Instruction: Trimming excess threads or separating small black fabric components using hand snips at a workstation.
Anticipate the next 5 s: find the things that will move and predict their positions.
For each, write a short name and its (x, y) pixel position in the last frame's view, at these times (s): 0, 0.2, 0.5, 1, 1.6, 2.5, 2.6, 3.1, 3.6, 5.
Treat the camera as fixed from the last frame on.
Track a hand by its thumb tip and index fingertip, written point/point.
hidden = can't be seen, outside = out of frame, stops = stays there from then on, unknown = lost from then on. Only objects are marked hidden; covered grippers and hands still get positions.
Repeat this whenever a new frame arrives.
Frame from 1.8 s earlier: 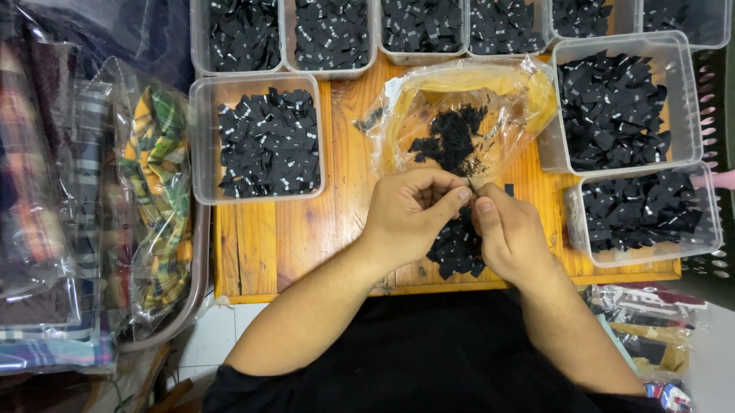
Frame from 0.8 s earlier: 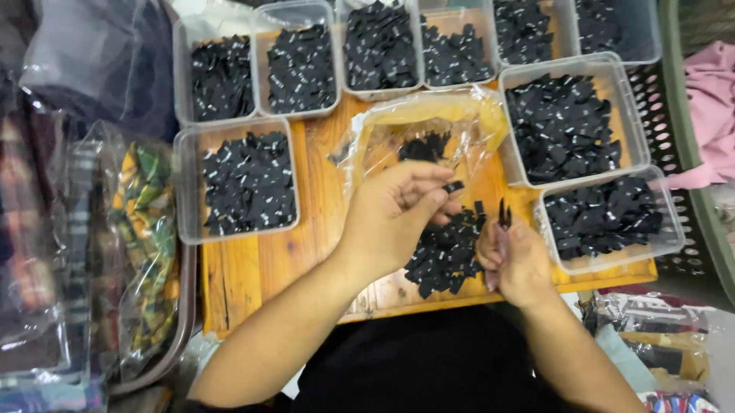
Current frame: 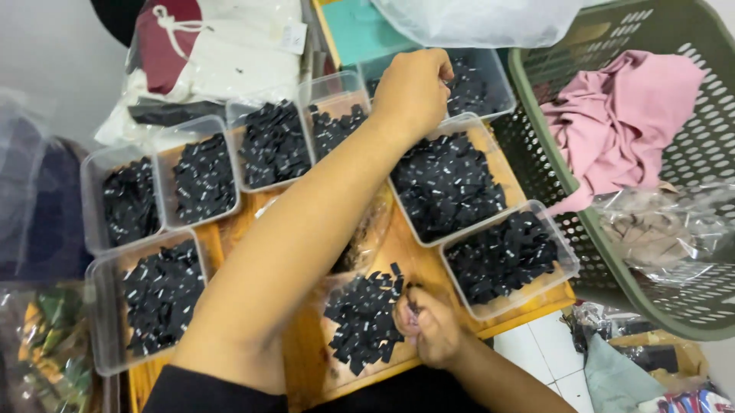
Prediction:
pink-handled thread snips: (412, 313) (413, 311) (415, 317) (421, 324) (418, 333) (391, 375) (388, 372) (373, 381) (364, 360) (349, 315)
small black fabric label: hidden hidden hidden hidden hidden hidden hidden (315, 355) (312, 354) (269, 327)
left hand: (435, 88)/(446, 82) (447, 94)/(455, 85) (420, 82)/(435, 70) (330, 311)/(329, 329) (340, 388)/(337, 372) (318, 363)/(328, 356) (316, 365)/(321, 354) (314, 364)/(314, 350) (307, 357)/(310, 344) (264, 339)/(272, 318)
right hand: (423, 313)/(408, 327) (423, 313)/(408, 330) (425, 318)/(409, 335) (436, 327)/(416, 325) (439, 322)/(407, 335) (369, 387)/(383, 385) (365, 384)/(381, 383) (355, 397)/(366, 394) (358, 362)/(355, 374) (350, 316)/(346, 340)

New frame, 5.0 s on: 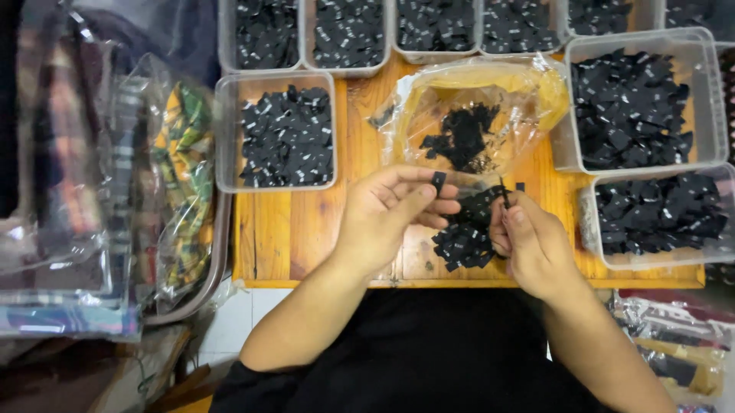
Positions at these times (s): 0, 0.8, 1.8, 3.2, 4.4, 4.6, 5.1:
pink-handled thread snips: (505, 201) (518, 220) (515, 240) (525, 241) (519, 256) (516, 257) (508, 253)
small black fabric label: hidden hidden hidden (475, 245) (468, 260) (467, 263) (466, 254)
left hand: (431, 191)/(440, 173) (442, 252)/(445, 237) (458, 250)/(455, 244) (462, 260)/(464, 235) (465, 269)/(466, 227) (464, 270)/(464, 230) (456, 254)/(461, 243)
right hand: (514, 200)/(486, 226) (532, 222)/(506, 235) (482, 241)/(485, 227) (490, 237)/(486, 235) (477, 256)/(477, 247) (477, 261)/(476, 252) (478, 248)/(470, 246)

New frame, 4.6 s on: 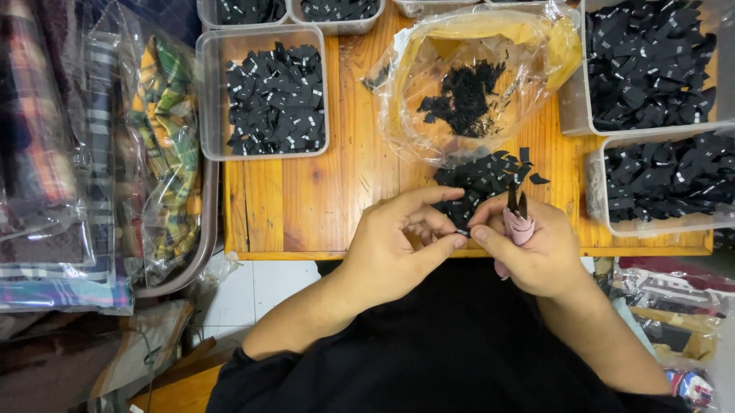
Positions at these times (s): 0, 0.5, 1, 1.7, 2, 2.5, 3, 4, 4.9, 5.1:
pink-handled thread snips: (518, 225) (509, 220) (464, 231) (460, 228) (460, 227) (459, 228) (458, 231) (454, 231) (507, 236) (509, 236)
small black fabric label: (465, 232) (464, 223) (450, 213) (451, 217) (450, 217) (449, 220) (449, 226) (444, 226) (470, 251) (467, 250)
left hand: (462, 238)/(463, 196) (454, 222)/(460, 210) (442, 215)/(447, 211) (445, 219)/(450, 214) (446, 220)/(449, 218) (445, 220)/(450, 218) (447, 224)/(451, 226) (441, 226)/(444, 228) (459, 244)/(471, 260) (463, 245)/(474, 265)
right hand: (476, 230)/(475, 220) (478, 216)/(469, 214) (475, 231)/(461, 233) (471, 229)/(458, 237) (470, 230)/(458, 239) (468, 232)/(458, 242) (468, 233)/(458, 241) (463, 235)/(456, 243) (477, 252)/(461, 236) (472, 253)/(461, 240)

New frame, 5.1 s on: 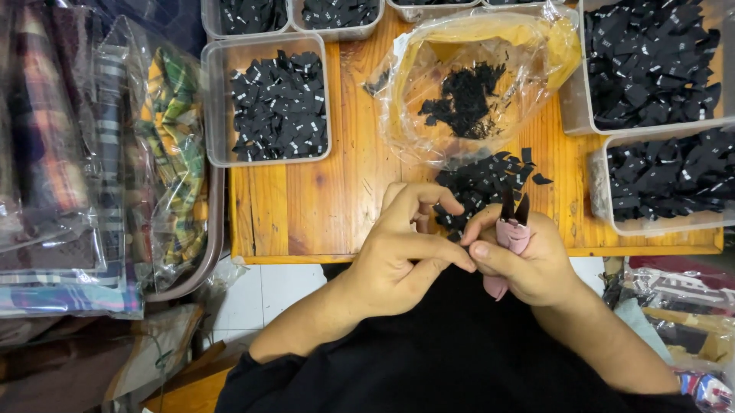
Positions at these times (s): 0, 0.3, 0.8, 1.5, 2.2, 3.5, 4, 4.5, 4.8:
pink-handled thread snips: (511, 236) (520, 226) (518, 222) (515, 225) (461, 231) (473, 230) (461, 236) (461, 234) (473, 232)
small black fabric label: (469, 251) (462, 228) (464, 226) (463, 227) (452, 222) (452, 227) stops
left hand: (463, 246)/(474, 266) (441, 233)/(460, 208) (454, 228)/(459, 219) (454, 226)/(457, 219) (445, 224)/(451, 218) (445, 225)/(448, 223) stops
right hand: (474, 254)/(463, 241) (477, 225)/(469, 221) (479, 222)/(469, 214) (477, 217)/(469, 215) (472, 233)/(458, 240) (486, 228)/(467, 245) (472, 233)/(458, 246) (472, 237)/(460, 251) (486, 230)/(470, 252)

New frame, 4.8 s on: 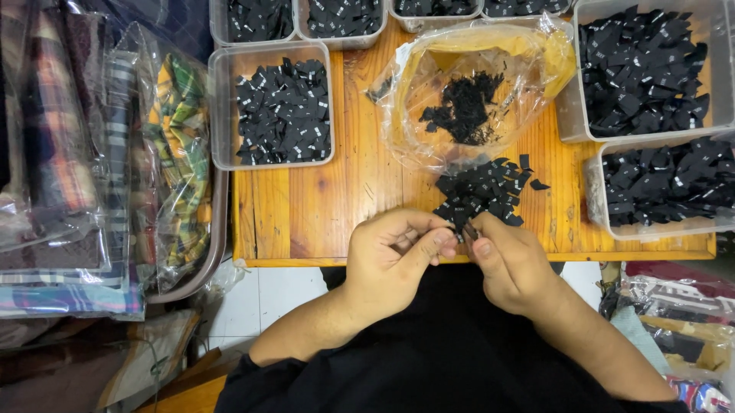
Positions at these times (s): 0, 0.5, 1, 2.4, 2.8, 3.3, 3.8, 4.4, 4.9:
pink-handled thread snips: (472, 235) (489, 221) (492, 219) (525, 206) (538, 202) (532, 208) (519, 230) (529, 214) (521, 207)
small black fabric label: (455, 231) (434, 208) hidden hidden hidden hidden hidden hidden hidden
small black fabric label: hidden hidden hidden hidden hidden hidden (482, 224) (493, 207) (485, 192)
left hand: (449, 231)/(452, 228) (409, 218)/(434, 200) (352, 181)/(355, 172) (443, 139)/(453, 111) (460, 172)/(473, 166) (457, 205)/(456, 205) (472, 223)/(480, 228) (449, 144)/(457, 120) (487, 195)/(480, 187)
right hand: (485, 234)/(469, 255) (498, 216)/(478, 242) (492, 223)/(488, 244) (497, 199)/(523, 188) (511, 193)/(527, 189) (501, 199)/(520, 192) (491, 227)/(481, 221) (495, 214)/(493, 207) (487, 201)/(487, 198)

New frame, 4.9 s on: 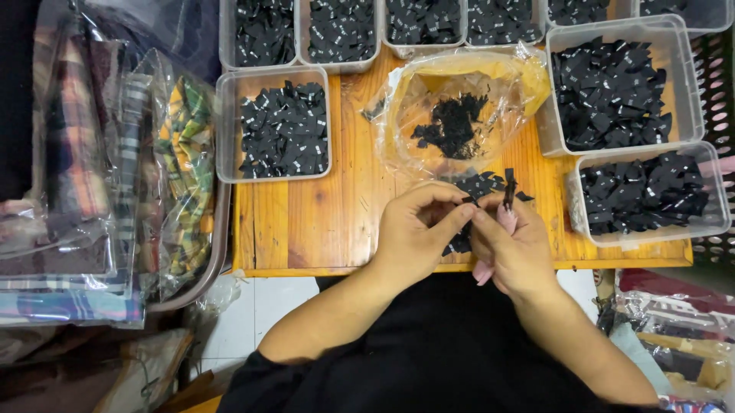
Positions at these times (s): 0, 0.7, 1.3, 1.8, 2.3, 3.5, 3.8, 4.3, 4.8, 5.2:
pink-handled thread snips: (505, 218) (522, 231) (522, 232) (495, 239) (471, 233) (468, 217) (465, 192) (455, 167) (480, 166) (504, 178)
small black fabric label: (471, 203) (473, 223) (476, 224) (465, 222) (462, 227) (460, 213) (459, 188) (449, 161) (451, 163) (449, 185)
left hand: (473, 206)/(466, 199) (461, 227)/(471, 224) (471, 234)/(476, 219) (457, 223)/(463, 221) (459, 229)/(462, 229) (458, 211)/(462, 211) (456, 190)/(460, 186) (444, 160)/(448, 158) (446, 165)/(451, 162) (434, 180)/(453, 176)
right hand: (474, 212)/(474, 210) (480, 223)/(481, 211) (482, 223)/(481, 218) (483, 239)/(467, 231) (472, 238)/(458, 245) (475, 223)/(463, 235) (467, 198)/(462, 215) (463, 167)/(462, 194) (491, 168)/(481, 204) (510, 178)/(481, 190)

